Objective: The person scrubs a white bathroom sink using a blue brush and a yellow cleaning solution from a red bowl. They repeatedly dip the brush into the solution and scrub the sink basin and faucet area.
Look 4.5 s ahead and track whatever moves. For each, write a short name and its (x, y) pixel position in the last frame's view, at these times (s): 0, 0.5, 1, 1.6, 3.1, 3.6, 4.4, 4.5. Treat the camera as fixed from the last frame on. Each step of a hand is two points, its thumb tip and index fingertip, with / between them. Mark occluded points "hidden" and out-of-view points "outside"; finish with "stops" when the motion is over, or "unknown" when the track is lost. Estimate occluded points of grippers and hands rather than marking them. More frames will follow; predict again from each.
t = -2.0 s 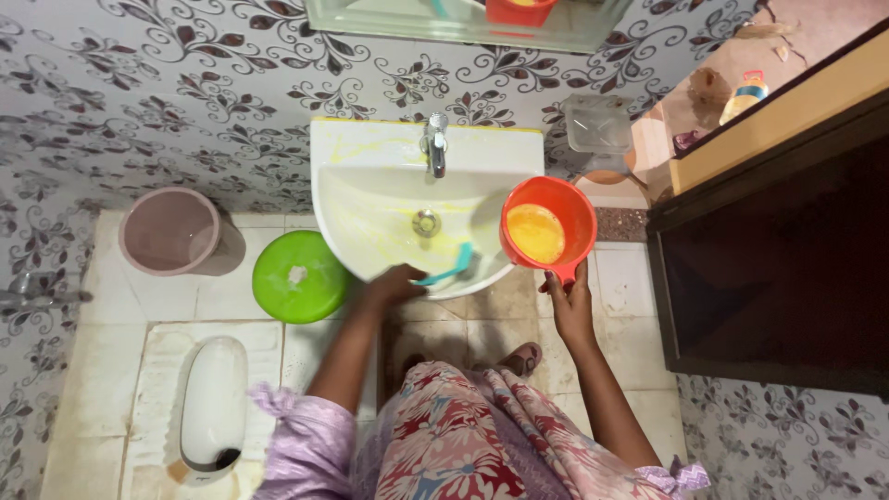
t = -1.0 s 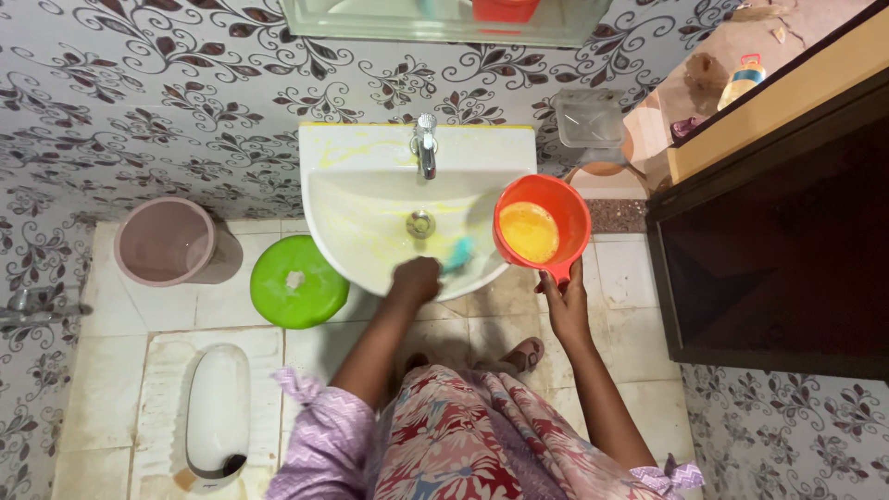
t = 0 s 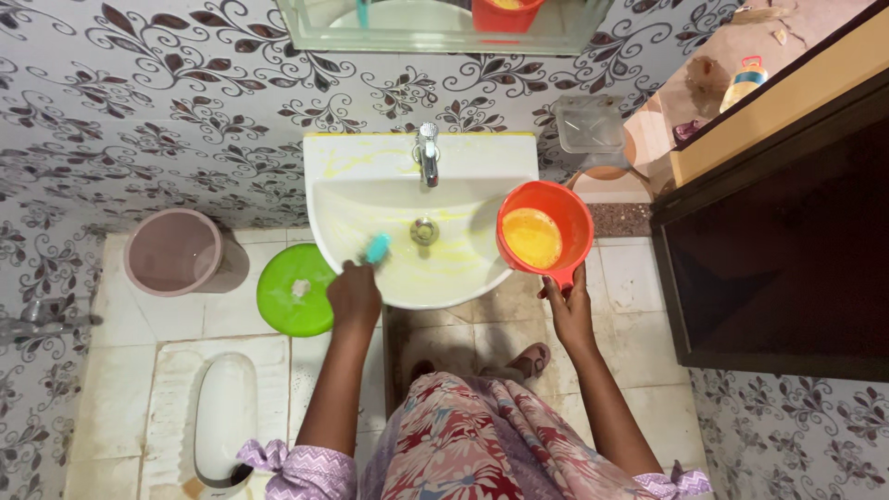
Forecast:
blue scrub brush: (372, 254) (425, 278) (448, 282) (414, 282) (344, 220) (340, 220) (369, 252) (417, 278)
left hand: (366, 280)/(369, 277) (395, 299)/(399, 284) (418, 312)/(415, 299) (403, 303)/(389, 293) (342, 252)/(335, 250) (336, 262)/(325, 242) (363, 265)/(354, 252) (390, 282)/(387, 272)

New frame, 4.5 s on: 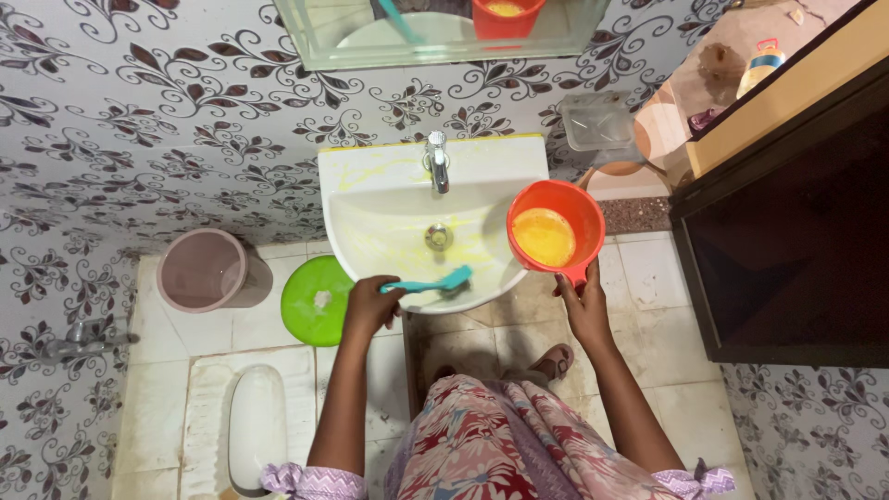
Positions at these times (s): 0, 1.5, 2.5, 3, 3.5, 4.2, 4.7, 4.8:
blue scrub brush: (429, 285) (357, 232) (392, 267) (414, 279) (427, 283) (367, 261) (379, 269) (355, 243)
left hand: (403, 290)/(400, 280) (364, 271)/(350, 251) (380, 287)/(370, 275) (390, 281)/(381, 274) (396, 287)/(389, 277) (361, 284)/(354, 272) (369, 284)/(358, 273) (355, 275)/(343, 263)

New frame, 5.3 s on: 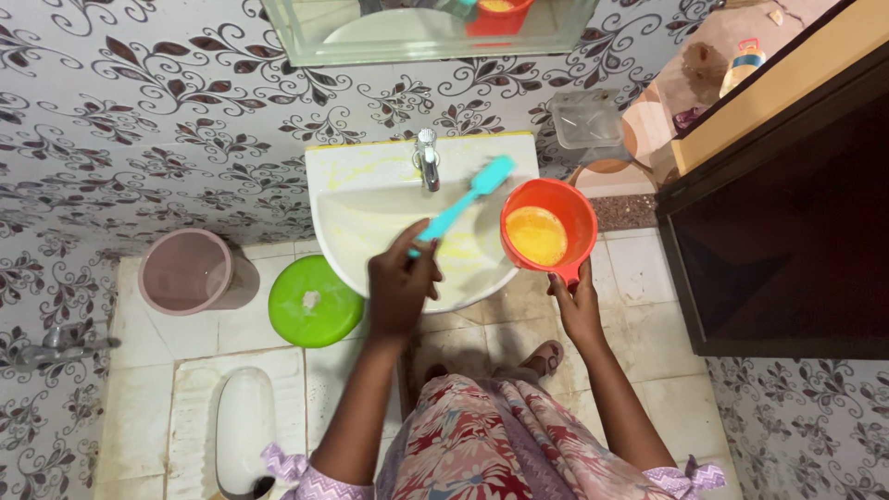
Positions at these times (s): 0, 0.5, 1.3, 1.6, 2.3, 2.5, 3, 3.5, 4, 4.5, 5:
blue scrub brush: (460, 206) (537, 238) (504, 254) (498, 243) (345, 225) (387, 275) (396, 283) (414, 287) (390, 284) (384, 281) (376, 274)
left hand: (437, 246)/(435, 224) (529, 254)/(527, 236) (470, 306)/(468, 282) (454, 305)/(453, 279) (343, 239)/(335, 230) (361, 259)/(357, 256) (372, 284)/(368, 272) (385, 286)/(379, 278) (371, 273)/(366, 272) (365, 269)/(362, 276) (363, 276)/(356, 269)

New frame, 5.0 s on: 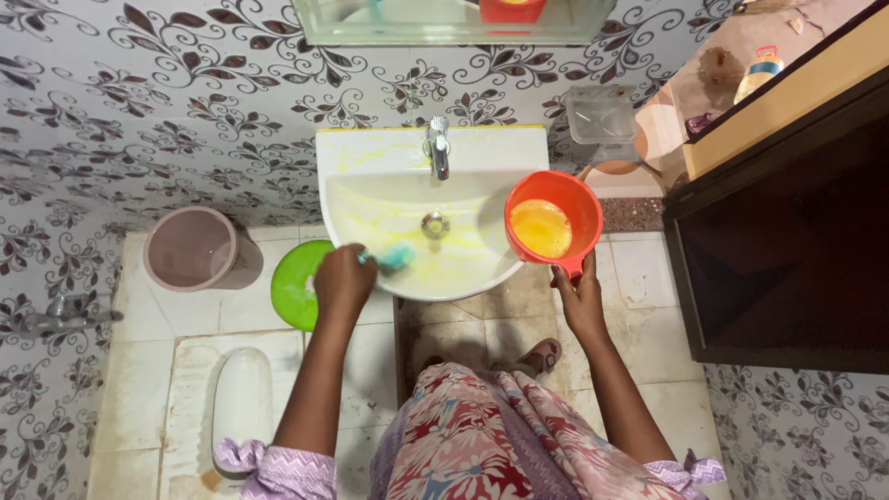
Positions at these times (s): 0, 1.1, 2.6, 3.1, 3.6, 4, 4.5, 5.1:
blue scrub brush: (386, 258) (411, 266) (422, 247) (392, 228) (382, 217) (483, 256) (438, 242) (408, 231)
left hand: (374, 259)/(367, 252) (399, 267)/(390, 258) (408, 263)/(402, 259) (392, 255)/(393, 259) (384, 258)/(378, 248) (469, 286)/(460, 273) (433, 263)/(426, 261) (417, 266)/(409, 264)

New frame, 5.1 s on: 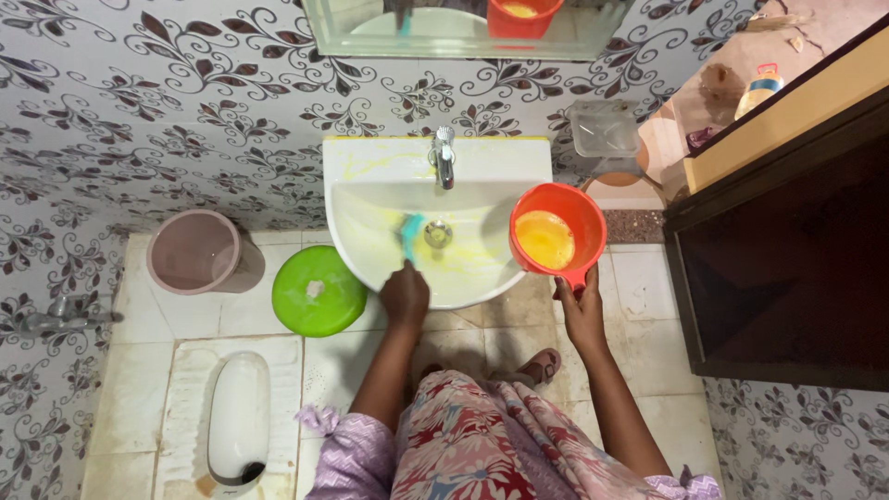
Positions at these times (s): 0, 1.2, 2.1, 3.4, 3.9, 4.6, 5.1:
blue scrub brush: (410, 237) (407, 258) (459, 272) (379, 247) (372, 238) (409, 283) (404, 283)
left hand: (419, 272)/(410, 270) (397, 285)/(396, 280) (438, 284)/(432, 285) (383, 276)/(378, 279) (373, 269)/(368, 273) (376, 288)/(379, 291) (376, 286)/(374, 296)

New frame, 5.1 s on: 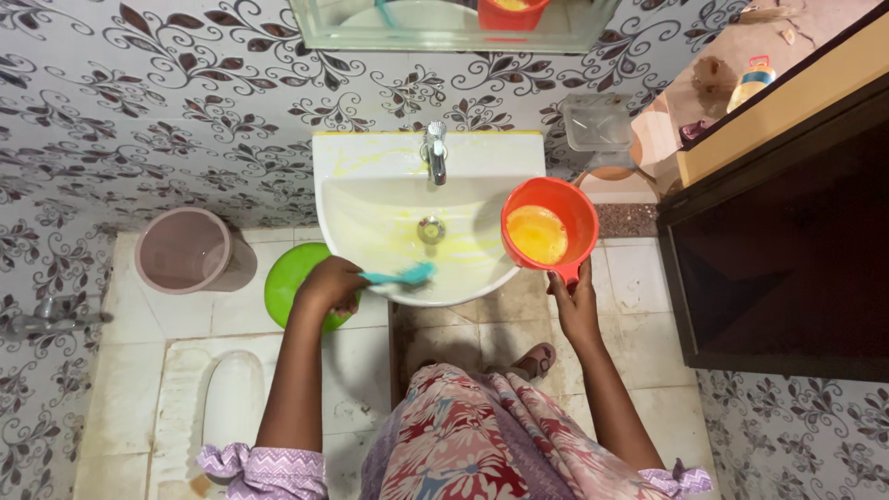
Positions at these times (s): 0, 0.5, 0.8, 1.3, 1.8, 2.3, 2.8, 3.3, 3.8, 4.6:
blue scrub brush: (397, 278) (378, 259) (368, 238) (444, 255) (455, 261) (466, 270) (431, 277) (357, 230) (355, 221) (445, 271)
left hand: (368, 281)/(367, 291) (356, 276)/(356, 282) (350, 263)/(343, 262) (421, 274)/(419, 278) (427, 277)/(431, 283) (426, 288)/(435, 286) (413, 296)/(417, 295) (364, 271)/(359, 268) (346, 252)/(346, 249) (414, 290)/(417, 288)

